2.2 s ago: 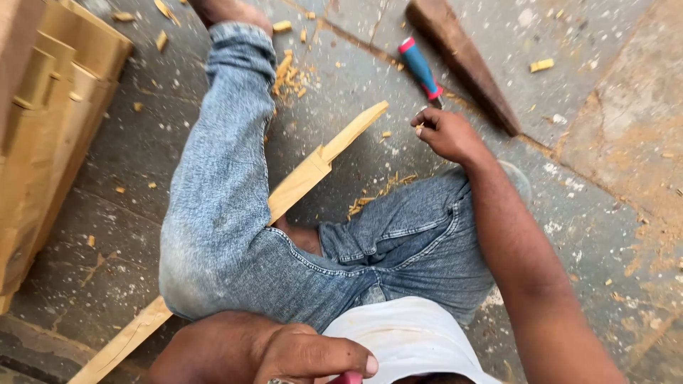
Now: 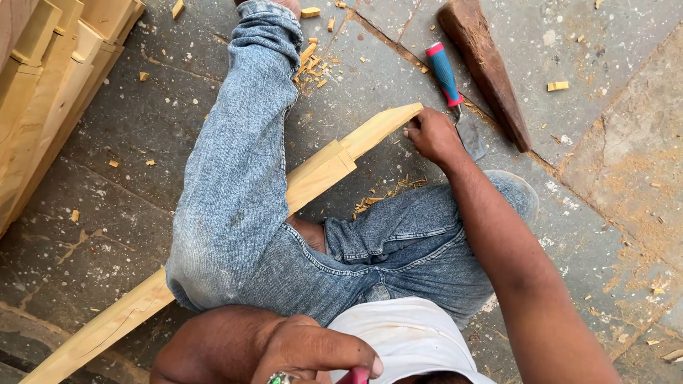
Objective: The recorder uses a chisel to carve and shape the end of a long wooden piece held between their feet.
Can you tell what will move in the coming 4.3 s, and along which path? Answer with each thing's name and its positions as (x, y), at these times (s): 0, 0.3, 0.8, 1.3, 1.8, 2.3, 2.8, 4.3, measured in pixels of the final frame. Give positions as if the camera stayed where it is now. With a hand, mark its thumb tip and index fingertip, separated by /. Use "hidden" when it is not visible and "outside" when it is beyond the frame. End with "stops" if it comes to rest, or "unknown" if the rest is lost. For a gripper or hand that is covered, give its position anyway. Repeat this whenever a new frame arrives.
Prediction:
small yellow wood chip: (407, 132) (410, 127) (423, 118) (441, 138) stops
right hand: (407, 133)/(414, 124) (411, 128)/(412, 122) (421, 119)/(422, 112) (435, 122)/(431, 116) (431, 112)/(430, 102) (439, 115)/(438, 110) (434, 114)/(432, 103) (444, 103)/(440, 97)

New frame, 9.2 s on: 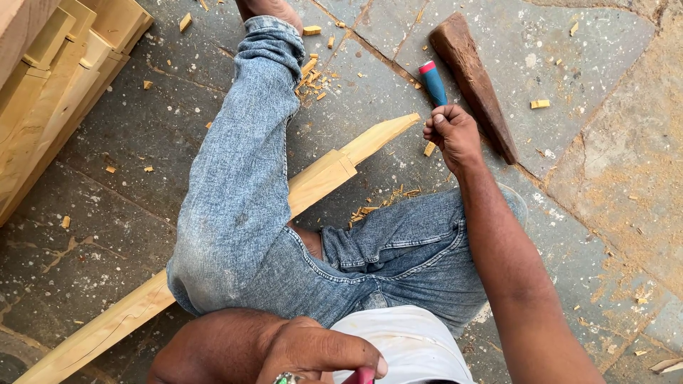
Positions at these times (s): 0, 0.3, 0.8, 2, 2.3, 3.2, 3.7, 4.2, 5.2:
left hand: (352, 379)/(370, 357) (351, 376)/(369, 361) (347, 376)/(369, 361) (349, 360)/(368, 363) (347, 367)/(368, 359) (331, 376)/(364, 363) (328, 379)/(362, 365) (332, 373)/(358, 359) outside/(366, 373)
right hand: (435, 114)/(433, 113) (432, 115)/(429, 115) (427, 117)/(427, 112) (425, 119)/(425, 122) (427, 122)/(422, 111) (424, 134)/(422, 129) (429, 134)/(426, 125) (434, 127)/(431, 123) (436, 131)/(438, 124)

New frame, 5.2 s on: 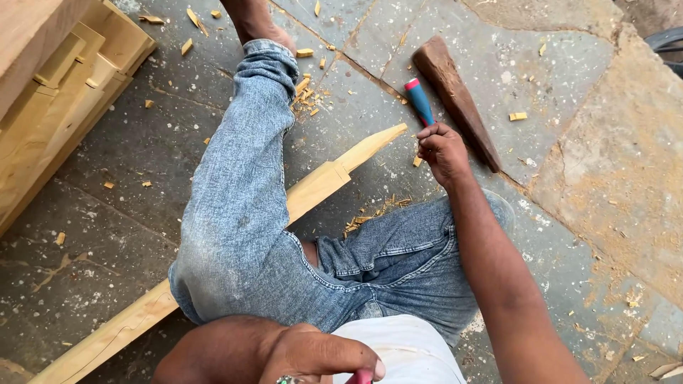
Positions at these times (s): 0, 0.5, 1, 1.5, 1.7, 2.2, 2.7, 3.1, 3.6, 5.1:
small pink object: (362, 377) (365, 378) (366, 378) (366, 376) (366, 377) (367, 377) (367, 377) (367, 380) (368, 378) (349, 357)
left hand: outside/(371, 363) (361, 380)/(372, 364) (362, 382)/(374, 365) (357, 383)/(373, 365) (353, 383)/(373, 369) (364, 380)/(374, 362) (364, 381)/(372, 363) outside/(373, 370) (365, 382)/(374, 366) (339, 369)/(358, 356)
right hand: (422, 142)/(424, 136) (419, 142)/(417, 133) (422, 135)/(420, 131) (422, 137)/(422, 131) (421, 138)/(422, 130) (418, 135)/(420, 136) (433, 129)/(423, 122) (433, 138)/(428, 124) (423, 137)/(421, 126) (406, 143)/(408, 144)

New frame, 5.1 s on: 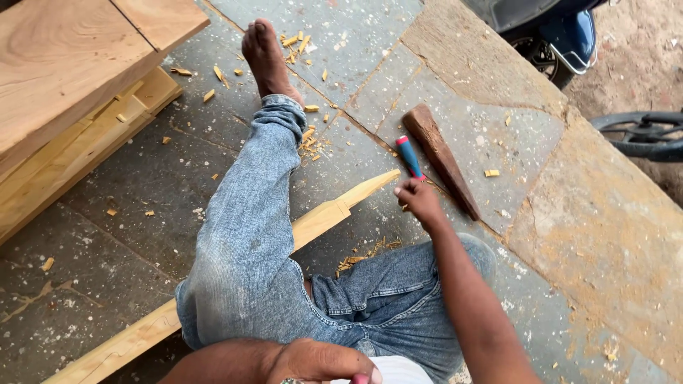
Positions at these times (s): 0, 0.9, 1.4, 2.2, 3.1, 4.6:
small pink object: (361, 380) (362, 377) outside outside (337, 383) (370, 379)
left hand: outside/(369, 379) outside/(370, 369) outside/(372, 379) outside/(377, 379) outside/(341, 382) outside/(372, 373)
right hand: (397, 191)/(399, 192) (393, 195)/(398, 194) (417, 179)/(417, 176) (380, 211)/(380, 210) (398, 195)/(394, 188) (404, 195)/(401, 195)

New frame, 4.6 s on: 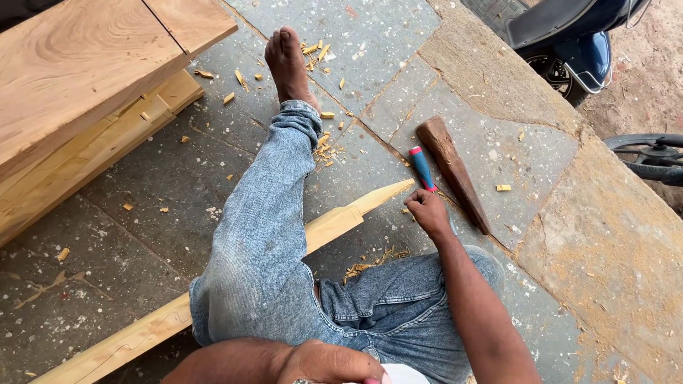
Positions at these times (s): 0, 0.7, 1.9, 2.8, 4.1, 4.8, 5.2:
small pink object: (371, 382) (371, 382) outside outside stops
left hand: outside/(374, 376) outside/(375, 381) outside outside stops

